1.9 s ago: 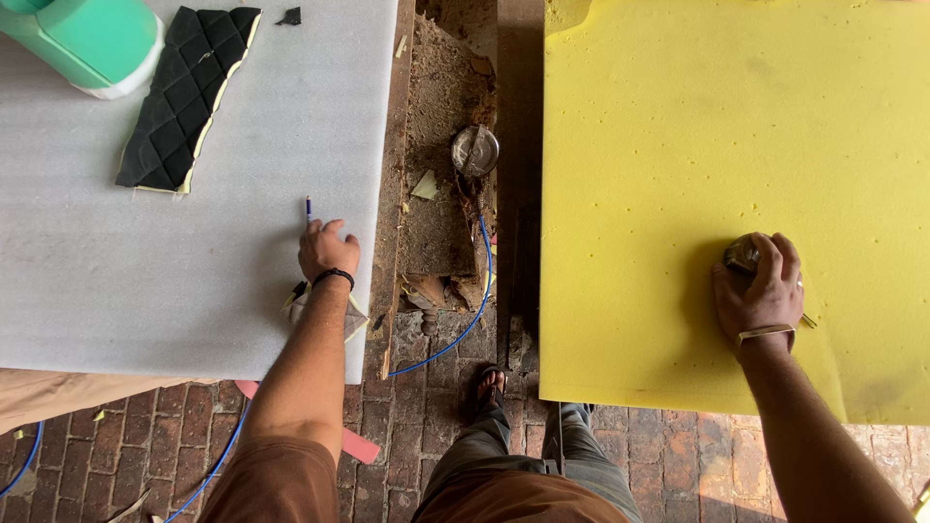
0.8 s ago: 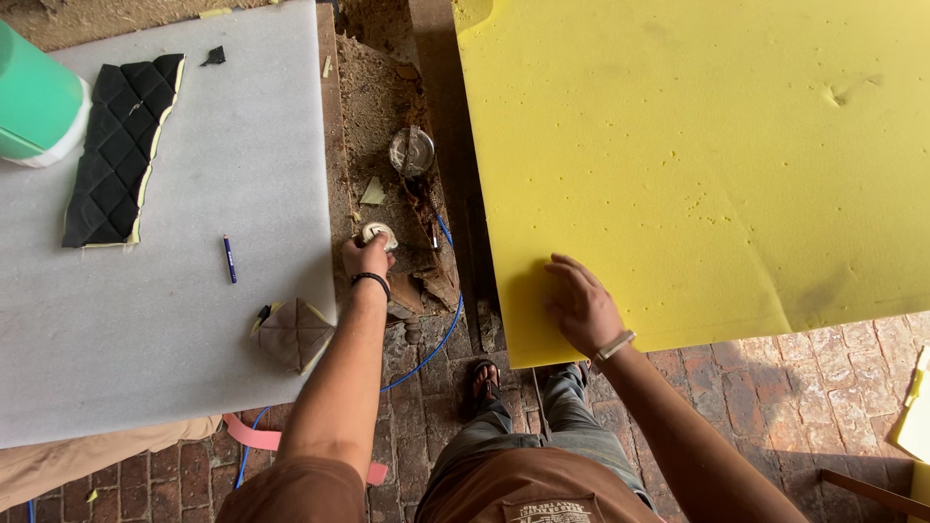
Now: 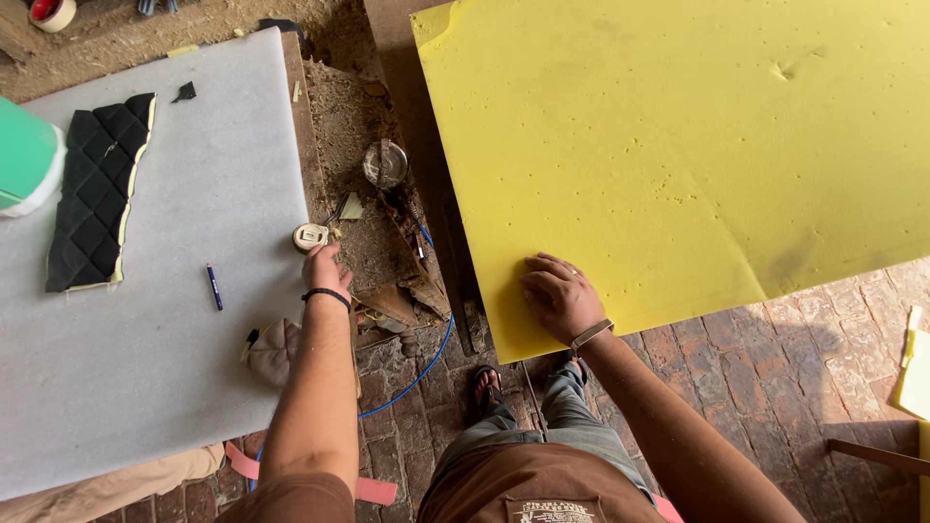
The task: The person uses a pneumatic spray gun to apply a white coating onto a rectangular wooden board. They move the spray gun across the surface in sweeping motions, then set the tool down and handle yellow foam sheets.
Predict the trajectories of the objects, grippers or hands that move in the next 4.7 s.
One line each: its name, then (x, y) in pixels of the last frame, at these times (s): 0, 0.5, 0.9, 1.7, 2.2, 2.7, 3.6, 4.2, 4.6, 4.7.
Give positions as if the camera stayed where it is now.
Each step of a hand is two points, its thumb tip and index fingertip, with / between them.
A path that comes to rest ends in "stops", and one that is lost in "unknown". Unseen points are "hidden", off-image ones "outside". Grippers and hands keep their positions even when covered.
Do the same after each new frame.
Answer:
metal tape measure: (310, 237) (288, 221) (355, 202) stops
large yellow foam sheet: (683, 160) (683, 160) (683, 160) (683, 160) (719, 138) (747, 163) (881, 205) outside outside outside
left hand: (336, 245)/(324, 239) (319, 233)/(292, 227) (508, 275)/(499, 253) (648, 310)/(679, 260) (645, 283)/(677, 237) unknown
right hand: (528, 293)/(524, 278) (532, 292)/(528, 281) (558, 299)/(556, 286) (890, 295)/(877, 291) outside outside outside outside unknown

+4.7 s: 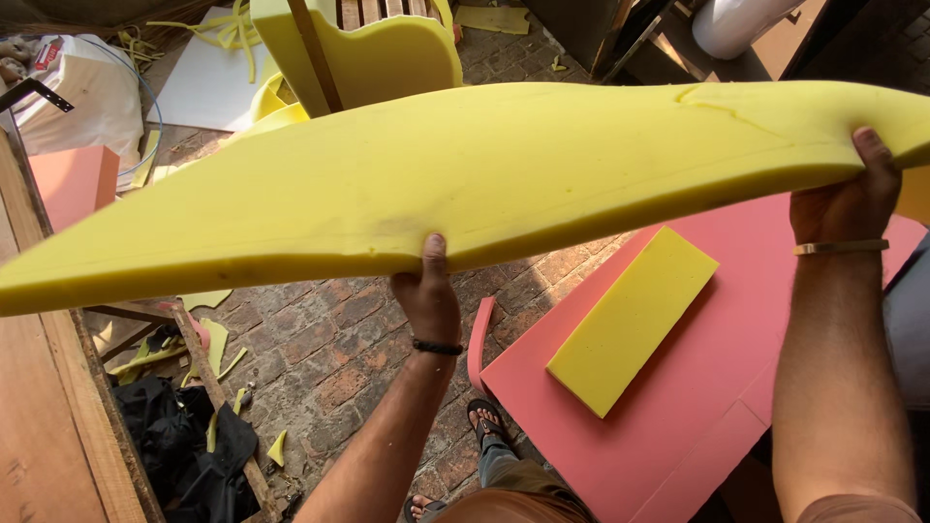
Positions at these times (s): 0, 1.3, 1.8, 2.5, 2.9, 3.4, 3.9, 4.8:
large yellow foam sheet: (480, 174) (447, 267) stops
left hand: (434, 236)/(436, 241) outside outside outside outside outside outside outside
right hand: (858, 135)/(844, 118) outside outside outside outside outside outside outside

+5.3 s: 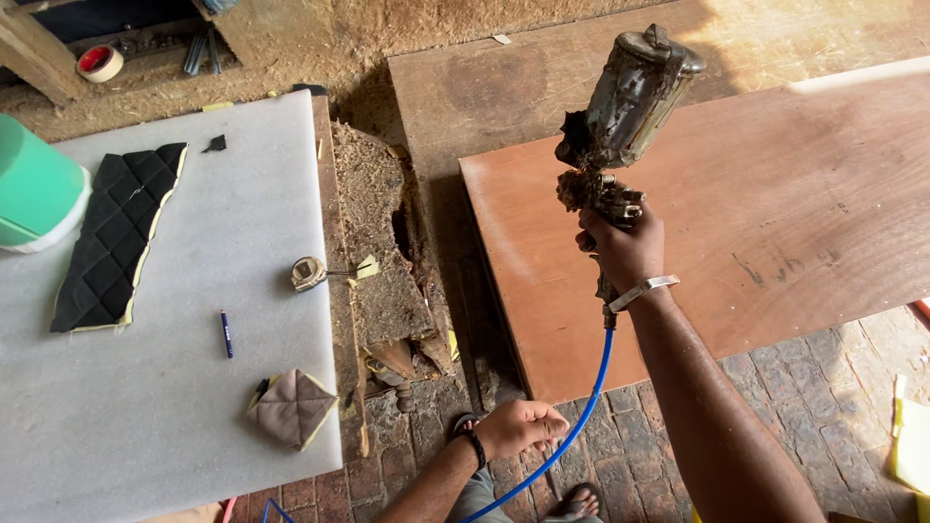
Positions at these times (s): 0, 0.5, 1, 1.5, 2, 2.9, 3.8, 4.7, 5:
metal pneumatic spray gun: (613, 145) (771, 115) (816, 103) (845, 85) outside outside outside outside outside
blue air hose: (552, 458) (644, 439) (697, 398) (738, 346) (858, 301) outside outside outside outside
left hand: (564, 430)/(565, 432) (622, 455)/(611, 468) (669, 408)/(657, 413) (714, 358)/(694, 361) (825, 318)/(799, 315) (911, 248)/(883, 247) outside outside outside
right hand: (587, 208)/(591, 205) (731, 181)/(734, 178) (786, 163)/(787, 158) (828, 144)/(826, 142) (929, 110)/(923, 110) outside outside outside outside

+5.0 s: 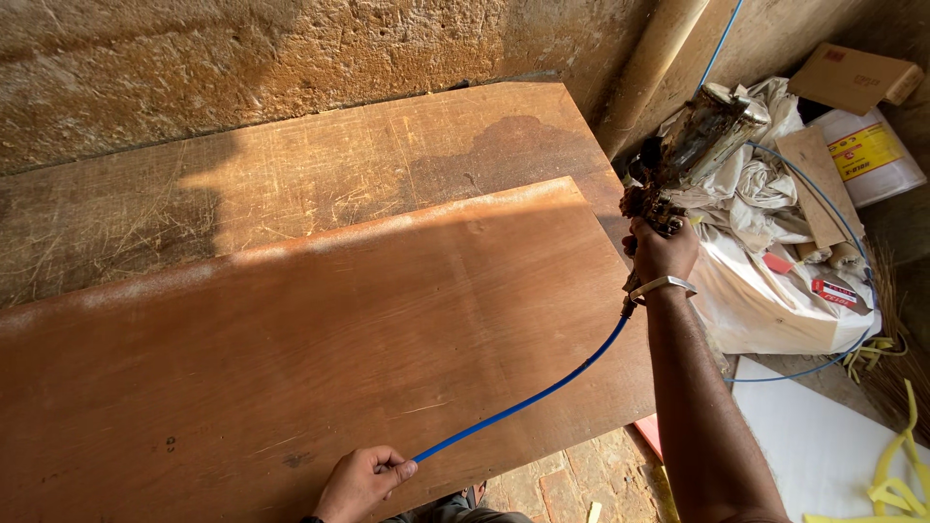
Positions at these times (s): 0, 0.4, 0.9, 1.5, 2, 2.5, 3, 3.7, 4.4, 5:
metal pneumatic spray gun: (676, 177) (619, 198) (692, 191) (758, 265) (834, 384) (880, 484) (924, 458) (842, 474) (700, 489) outside
blue air hose: (421, 456) (422, 472) (444, 454) (465, 493) outside outside outside outside outside outside
left hand: (415, 466)/(404, 476) (413, 480)/(402, 474) (433, 464)/(424, 455) (450, 497)/(440, 485) outside outside outside outside outside outside
right hand: (635, 217)/(643, 217) (600, 247)/(601, 245) (656, 236)/(662, 233) (712, 306)/(717, 303) (781, 427)/(784, 419) outside/(838, 520) (860, 511)/(861, 499) outside outside outside

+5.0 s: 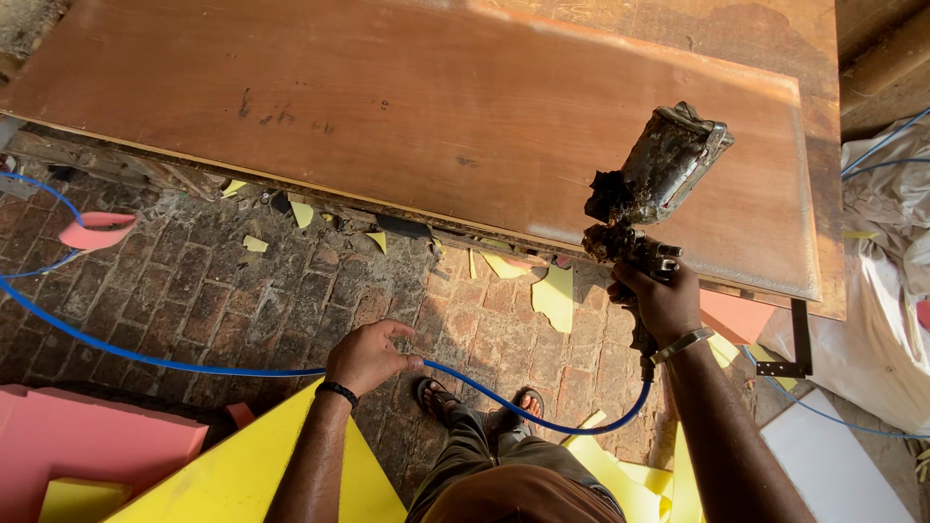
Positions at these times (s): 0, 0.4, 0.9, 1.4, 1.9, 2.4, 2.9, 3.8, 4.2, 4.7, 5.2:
metal pneumatic spray gun: (647, 206) (516, 190) (416, 144) (329, 107) (203, 79) (70, 54) (36, 5) outside outside outside (74, 22)
blue air hose: (429, 363) (327, 343) (273, 323) (245, 277) (140, 261) (5, 222) outside outside outside outside outside
left hand: (421, 363)/(410, 334) (323, 344)/(312, 320) (273, 328)/(257, 309) (242, 286)/(226, 273) (147, 275)/(132, 265) (18, 234)/(15, 228) outside outside outside/(17, 103) outside/(5, 105) (3, 123)/(30, 116)
right hand: (622, 267)/(625, 259) (498, 247)/(502, 241) (411, 202)/(416, 193) (339, 160)/(345, 150) (216, 133)/(225, 132) (79, 105)/(95, 103) (39, 48)/(54, 48) outside (26, 39)/(51, 32) outside (44, 68)/(73, 62)

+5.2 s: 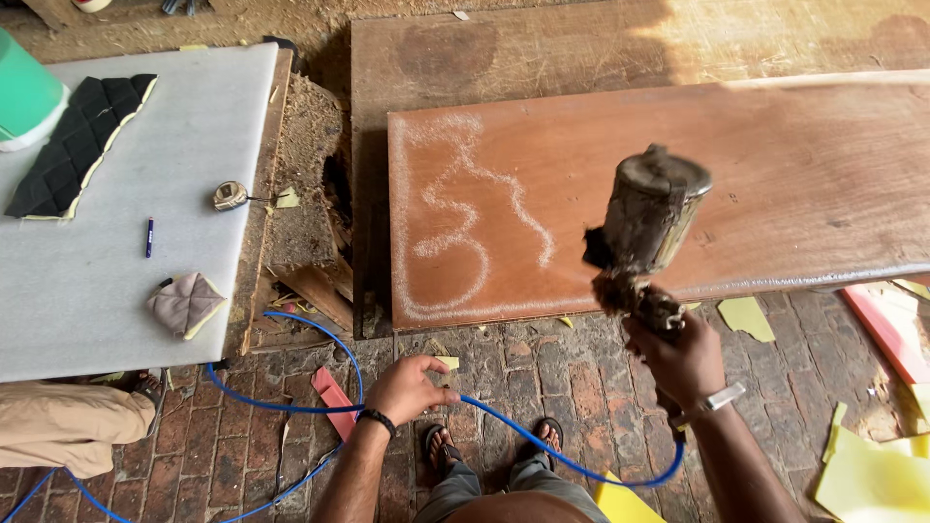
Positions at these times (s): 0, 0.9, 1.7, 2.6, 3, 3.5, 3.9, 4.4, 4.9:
metal pneumatic spray gun: (642, 254) (752, 287) (867, 254) (925, 225) (903, 270) (914, 269) outside outside outside
blue air hose: (466, 400) (507, 411) (543, 412) (601, 413) (608, 401) (638, 401) (735, 399) (786, 415) (767, 378)
left hand: (455, 399)/(444, 375) (496, 412)/(482, 385) (527, 412)/(512, 390) (577, 413)/(557, 394) (593, 402)/(576, 379) (619, 404)/(602, 378) (688, 402)/(660, 388) (758, 414)/(726, 389) (716, 382)/(686, 366)
right hand: (627, 321)/(636, 298) (713, 354)/(723, 337) (794, 322)/(826, 287) (845, 292)/(874, 257) (846, 330)/(875, 301) (861, 333)/(871, 310) outside outside outside

